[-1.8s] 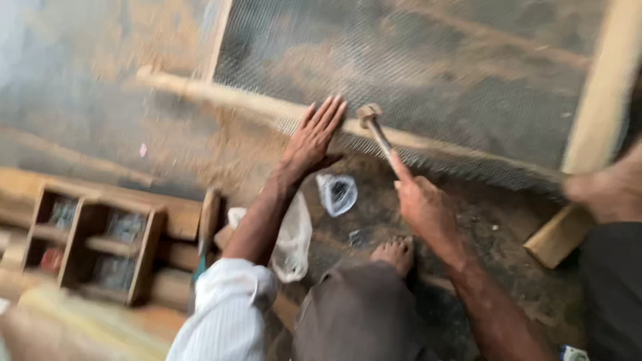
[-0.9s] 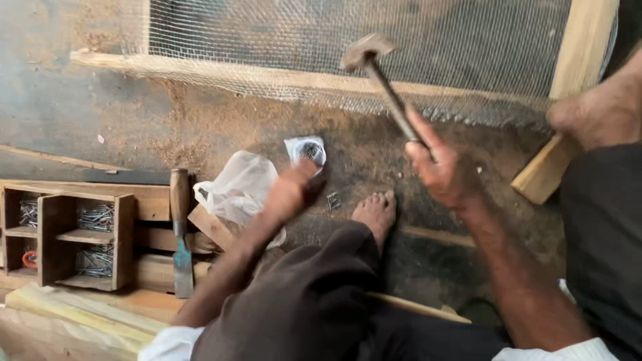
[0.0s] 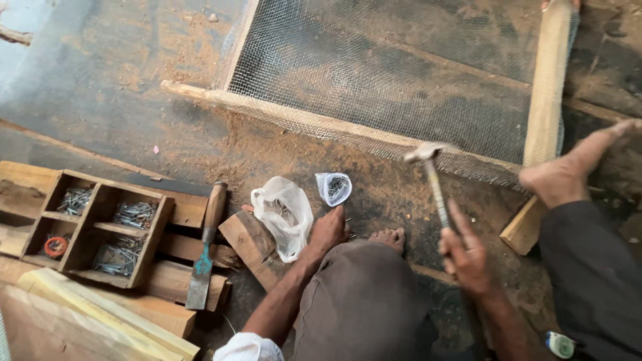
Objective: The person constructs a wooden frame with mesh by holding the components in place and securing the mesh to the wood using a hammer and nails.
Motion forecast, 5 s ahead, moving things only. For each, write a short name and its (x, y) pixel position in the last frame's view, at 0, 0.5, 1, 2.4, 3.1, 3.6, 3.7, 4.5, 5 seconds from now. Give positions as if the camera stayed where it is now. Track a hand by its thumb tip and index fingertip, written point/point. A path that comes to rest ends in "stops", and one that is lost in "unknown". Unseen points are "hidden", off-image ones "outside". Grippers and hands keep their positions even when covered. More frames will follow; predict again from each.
claw hammer with metal handle: (440, 203) (397, 195) (393, 192) (394, 150) (346, 127) (339, 99) (337, 105) (373, 160) (407, 190)
left hand: (347, 225)/(341, 215) (313, 201)/(309, 199) (268, 170)/(265, 169) (325, 129)/(325, 122) (323, 128)/(323, 120) (313, 152)/(303, 111) (312, 150)/(302, 110) (324, 203)/(318, 183) (325, 215)/(323, 209)
right hand: (446, 233)/(451, 200) (402, 219)/(402, 192) (396, 213)/(397, 191) (398, 176)/(402, 149) (354, 152)/(350, 122) (351, 139)/(347, 106) (351, 142)/(343, 110) (385, 189)/(384, 159) (412, 216)/(413, 189)

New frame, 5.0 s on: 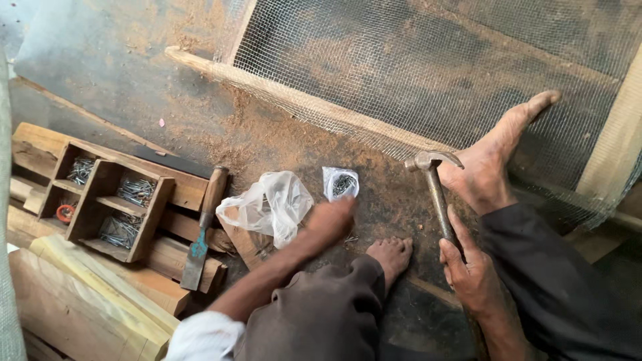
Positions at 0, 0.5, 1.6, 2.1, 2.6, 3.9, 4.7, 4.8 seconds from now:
claw hammer with metal handle: (441, 213) (414, 190) (345, 118) (335, 103) (342, 120) (465, 280) (446, 251) (438, 229)
left hand: (343, 212)/(341, 204) (288, 157)/(287, 154) (325, 103)/(325, 90) (307, 99)/(308, 75) (299, 109)/(301, 81) (346, 242)/(343, 235) (290, 173)/(287, 162) (245, 130)/(244, 125)
right hand: (442, 246)/(449, 213) (420, 222)/(424, 189) (352, 150)/(349, 113) (344, 145)/(339, 106) (357, 154)/(350, 119) (557, 181)/(547, 151) (451, 278)/(456, 245) (446, 260)/(450, 228)

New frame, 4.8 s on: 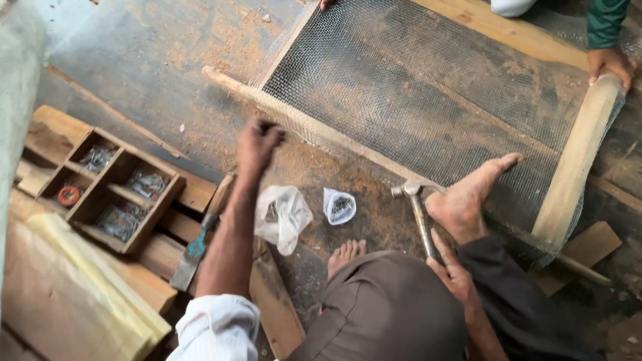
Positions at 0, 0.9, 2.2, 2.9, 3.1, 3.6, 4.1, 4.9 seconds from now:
claw hammer with metal handle: (425, 236) (399, 49) (331, 11) (337, 6) (334, 5) (334, 13) outside outside
left hand: (276, 133)/(275, 130) (280, 43)/(277, 48) (295, 23)/(294, 22) outside outside (309, 5)/(304, 3) outside outside
right hand: (430, 262)/(435, 236) (397, 53)/(403, 32) (339, 34)/(335, 11) (341, 29)/(342, 1) (339, 25)/(341, 1) (338, 28)/(342, 12) outside outside

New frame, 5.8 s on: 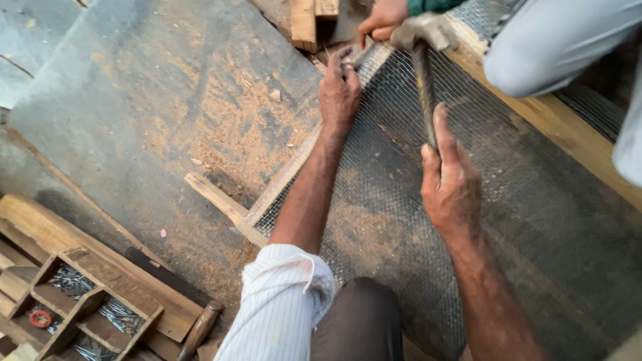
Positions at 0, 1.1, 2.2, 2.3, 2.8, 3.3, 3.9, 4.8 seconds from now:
claw hammer with metal handle: (428, 110) hidden outside outside outside outside outside outside
left hand: (347, 69)/(346, 52) outside outside outside outside outside outside outside
right hand: (425, 151)/(444, 111) outside outside outside outside outside outside outside

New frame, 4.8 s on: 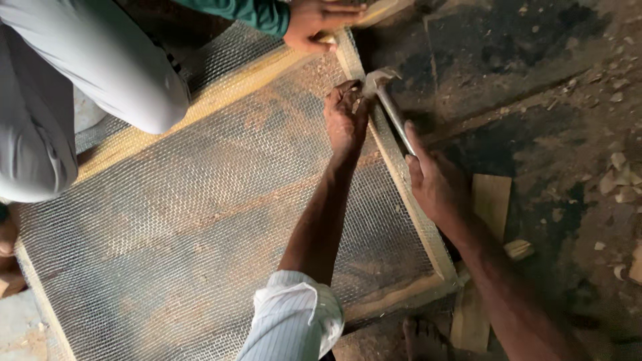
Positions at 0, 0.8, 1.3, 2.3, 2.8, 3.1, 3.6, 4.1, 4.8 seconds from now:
claw hammer with metal handle: (399, 128) (410, 116) (444, 124) (518, 198) (546, 255) (563, 292) (594, 357) (531, 356) (377, 230)
left hand: (370, 99)/(363, 90) (397, 146)/(380, 114) (413, 163)/(396, 126) (402, 224)/(399, 179) outside outside outside outside (188, 179)/(185, 174)
right hand: (414, 162)/(417, 124) (419, 157)/(420, 123) (452, 157)/(458, 128) (532, 231)/(534, 185) unknown

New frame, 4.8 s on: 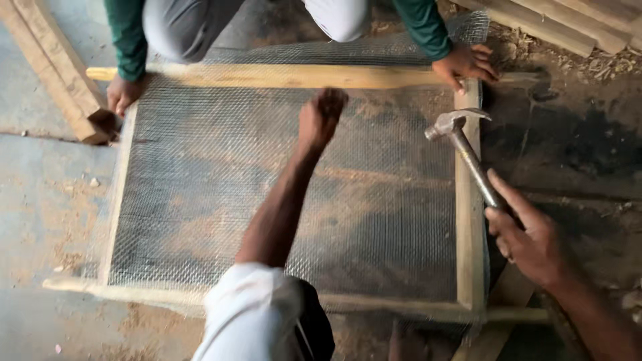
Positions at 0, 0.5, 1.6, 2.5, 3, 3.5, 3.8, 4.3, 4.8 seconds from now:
claw hammer with metal handle: (480, 180) (428, 120) (344, 89) (534, 266) (567, 338) outside outside (596, 359) outside
left hand: (340, 101)/(336, 98) (325, 68)/(326, 63) (323, 107)/(310, 83) (245, 268)/(240, 252) outside outside outside outside outside
right hand: (488, 214)/(492, 179) (439, 149)/(439, 118) (355, 124)/(355, 96) (521, 265)/(510, 226) unknown

